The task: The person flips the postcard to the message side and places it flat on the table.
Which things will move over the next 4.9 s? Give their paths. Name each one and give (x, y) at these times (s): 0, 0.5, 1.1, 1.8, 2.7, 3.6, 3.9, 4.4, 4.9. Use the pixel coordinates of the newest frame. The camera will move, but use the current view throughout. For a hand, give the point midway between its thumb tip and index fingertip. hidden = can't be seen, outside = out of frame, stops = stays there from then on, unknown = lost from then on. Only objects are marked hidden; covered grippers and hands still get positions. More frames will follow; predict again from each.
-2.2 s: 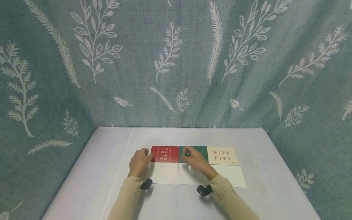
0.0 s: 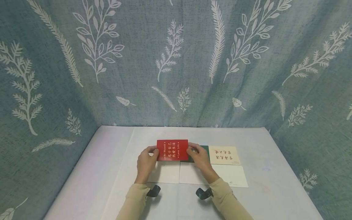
red postcard with white back: (172, 150) (173, 152) (172, 152) (172, 151) (172, 148) (168, 148) (167, 145) (167, 142) (167, 146)
left hand: (153, 148) (154, 149) (153, 149) (153, 149) (154, 149) (149, 147) (146, 142) (147, 140) (148, 145)

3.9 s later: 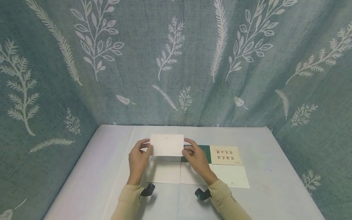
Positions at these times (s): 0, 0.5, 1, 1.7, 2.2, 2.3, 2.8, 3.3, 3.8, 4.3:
red postcard with white back: (167, 145) (168, 142) (168, 146) (167, 149) (167, 151) stops
left hand: (146, 142) (147, 140) (148, 144) (148, 146) (148, 149) (148, 149) (148, 150) (158, 149) (173, 151) (177, 152)
right hand: (179, 144) (179, 142) (178, 147) (177, 149) (177, 150) (177, 150) (177, 151) (189, 148) (207, 150) (209, 151)

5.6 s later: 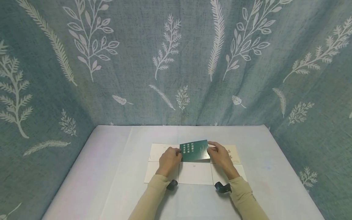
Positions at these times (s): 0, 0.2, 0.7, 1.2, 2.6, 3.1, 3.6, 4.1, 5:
left hand: (176, 152) (176, 152) (174, 150) (175, 147) (174, 148) (174, 147) (174, 144) (173, 141) (175, 149)

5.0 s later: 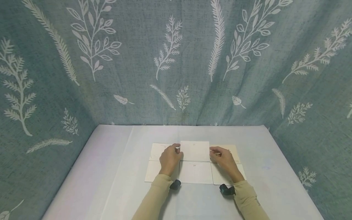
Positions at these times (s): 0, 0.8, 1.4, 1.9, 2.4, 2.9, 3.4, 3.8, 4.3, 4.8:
left hand: (176, 149) (175, 150) (183, 150) (197, 150) (204, 151) (204, 153) (204, 154) (204, 154) (204, 154) (206, 151)
right hand: (206, 150) (206, 151) (219, 149) (238, 152) (238, 153) (238, 151) (235, 150) (233, 147) (236, 148) (240, 150)

